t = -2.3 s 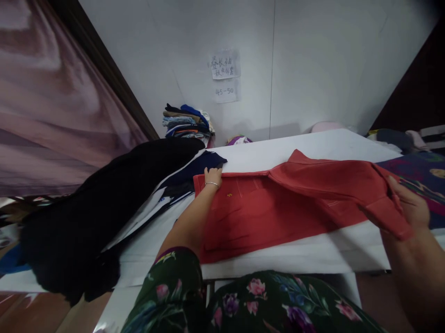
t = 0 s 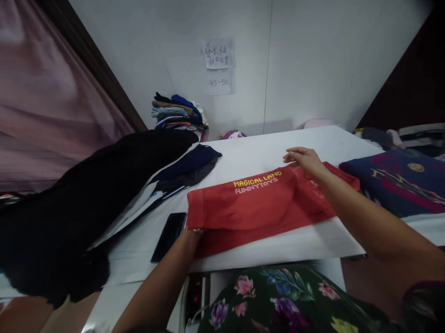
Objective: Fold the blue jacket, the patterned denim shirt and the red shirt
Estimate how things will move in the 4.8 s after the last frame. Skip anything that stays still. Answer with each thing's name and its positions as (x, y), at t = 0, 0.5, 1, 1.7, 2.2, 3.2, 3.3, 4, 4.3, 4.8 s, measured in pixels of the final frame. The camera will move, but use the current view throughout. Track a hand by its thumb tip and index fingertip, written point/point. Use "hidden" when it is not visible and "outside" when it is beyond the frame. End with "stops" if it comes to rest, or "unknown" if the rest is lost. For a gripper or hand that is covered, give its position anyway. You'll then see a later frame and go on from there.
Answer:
red long-sleeve polo shirt: hidden (261, 206) (262, 208) (262, 208) (261, 206) (259, 201) (258, 200) (260, 199) (261, 201) (270, 202)
right hand: (287, 153)/(285, 153) (297, 164)/(291, 159) (305, 168)/(304, 170) (304, 161)/(310, 163) (300, 155)/(300, 155) (309, 164)/(307, 162) (314, 164)/(312, 161) (344, 192)/(349, 181) (339, 190)/(342, 182) (284, 202)/(281, 188)

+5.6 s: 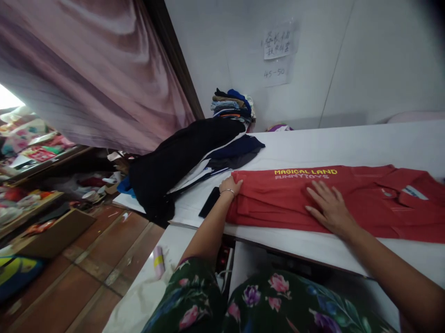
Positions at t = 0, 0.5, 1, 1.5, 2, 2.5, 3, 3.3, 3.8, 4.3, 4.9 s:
red long-sleeve polo shirt: (314, 198) (314, 198) (311, 198) (312, 197) (297, 191) (294, 190) (310, 188) (309, 190) (317, 190) (316, 189) (312, 189)
left hand: (242, 180)/(234, 179) (248, 177)/(235, 167) (246, 172)/(240, 173) (244, 174)/(237, 168) (240, 164)/(231, 149) (240, 170)/(231, 163) (247, 168)/(239, 159) (247, 170)/(235, 163) (265, 188)/(271, 179) (258, 183)/(262, 184) (251, 177)/(254, 175)
right hand: (307, 207)/(304, 190) (304, 208)/(299, 196) (303, 208)/(299, 195) (303, 208)/(299, 195) (295, 202)/(292, 189) (412, 186)/(422, 182) outside (440, 179)/outside (314, 201)/(307, 191) (305, 200)/(299, 195) (321, 192)/(317, 182)

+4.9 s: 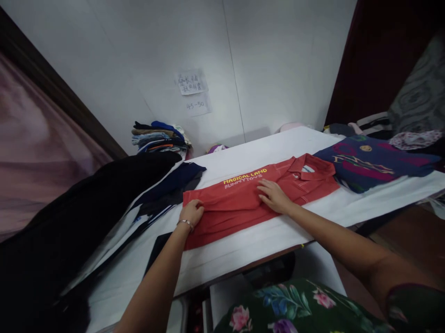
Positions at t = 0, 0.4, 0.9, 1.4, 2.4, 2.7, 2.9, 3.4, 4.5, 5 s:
left hand: (201, 207)/(204, 204) (211, 204)/(205, 199) stops
right hand: (260, 196)/(255, 189) (266, 191)/(265, 182) (263, 175)/(266, 171) unknown

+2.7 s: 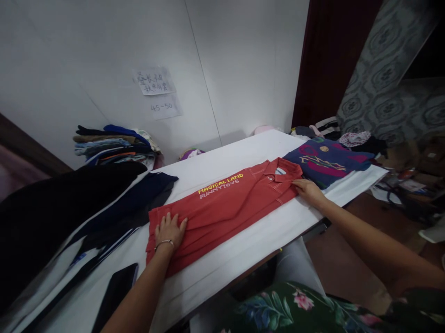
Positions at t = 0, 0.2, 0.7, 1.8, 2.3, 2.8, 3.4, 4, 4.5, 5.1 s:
red long-sleeve polo shirt: (229, 205) (229, 206) (229, 206) (230, 205) (232, 205) (240, 202) (241, 205) (241, 204) (237, 204) (230, 206)
left hand: (184, 220)/(176, 215) (184, 220)/(176, 215) (185, 219)/(176, 215) (185, 220)/(177, 215) (186, 220)/(178, 216) (188, 221)/(181, 214) (192, 229)/(194, 228) (164, 222)/(151, 229) (169, 220)/(160, 224) (159, 219)/(144, 221)
right hand: (296, 187)/(289, 184) (296, 185)/(291, 183) (295, 184)/(294, 183) (252, 204)/(248, 192) (224, 209)/(220, 194) (227, 216)/(222, 205) (231, 219)/(225, 221) (228, 217)/(223, 208) stops

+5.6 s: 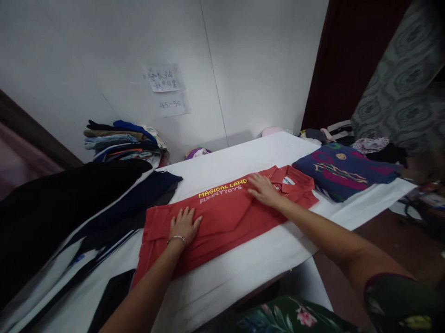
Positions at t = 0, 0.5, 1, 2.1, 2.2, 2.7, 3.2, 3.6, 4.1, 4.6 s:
red long-sleeve polo shirt: (232, 212) (232, 212) (234, 213) (245, 210) (246, 211) (246, 212) (245, 211) (245, 212) (238, 212) (232, 213)
left hand: (200, 218)/(193, 210) (199, 219)/(194, 210) (201, 218)/(195, 210) (149, 238)/(142, 238) (150, 241)/(148, 247) (173, 245)/(166, 251) (165, 247)/(159, 252) (155, 248)/(152, 255) (163, 230)/(151, 235) (163, 228)/(151, 233)
right hand: (248, 191)/(246, 180) (269, 176)/(271, 174) (266, 178)/(268, 174) (238, 213)/(234, 201) (238, 213)/(234, 201) (240, 227)/(229, 211) (240, 220)/(236, 222) (241, 227)/(238, 225) (239, 225)/(236, 226) (294, 206)/(290, 194)

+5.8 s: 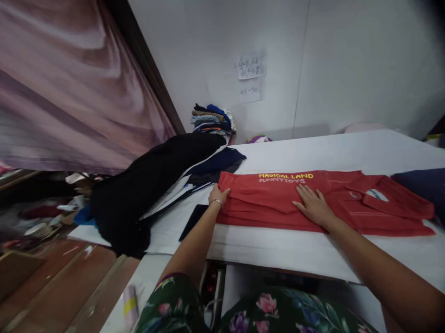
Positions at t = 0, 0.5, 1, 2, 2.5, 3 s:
red long-sleeve polo shirt: (300, 199) (300, 200) (292, 199) (288, 202) (294, 200) (300, 201)
left hand: (228, 189)/(219, 184) (229, 186)/(225, 189) (236, 181)/(229, 172) (250, 189)/(242, 182) (251, 190)/(243, 183) (228, 181)/(220, 178)
right hand: (293, 201)/(294, 187) (293, 202)/(294, 187) (298, 182)/(299, 174) (335, 176)/(342, 173) (279, 193)/(282, 183) (282, 194)/(283, 184)

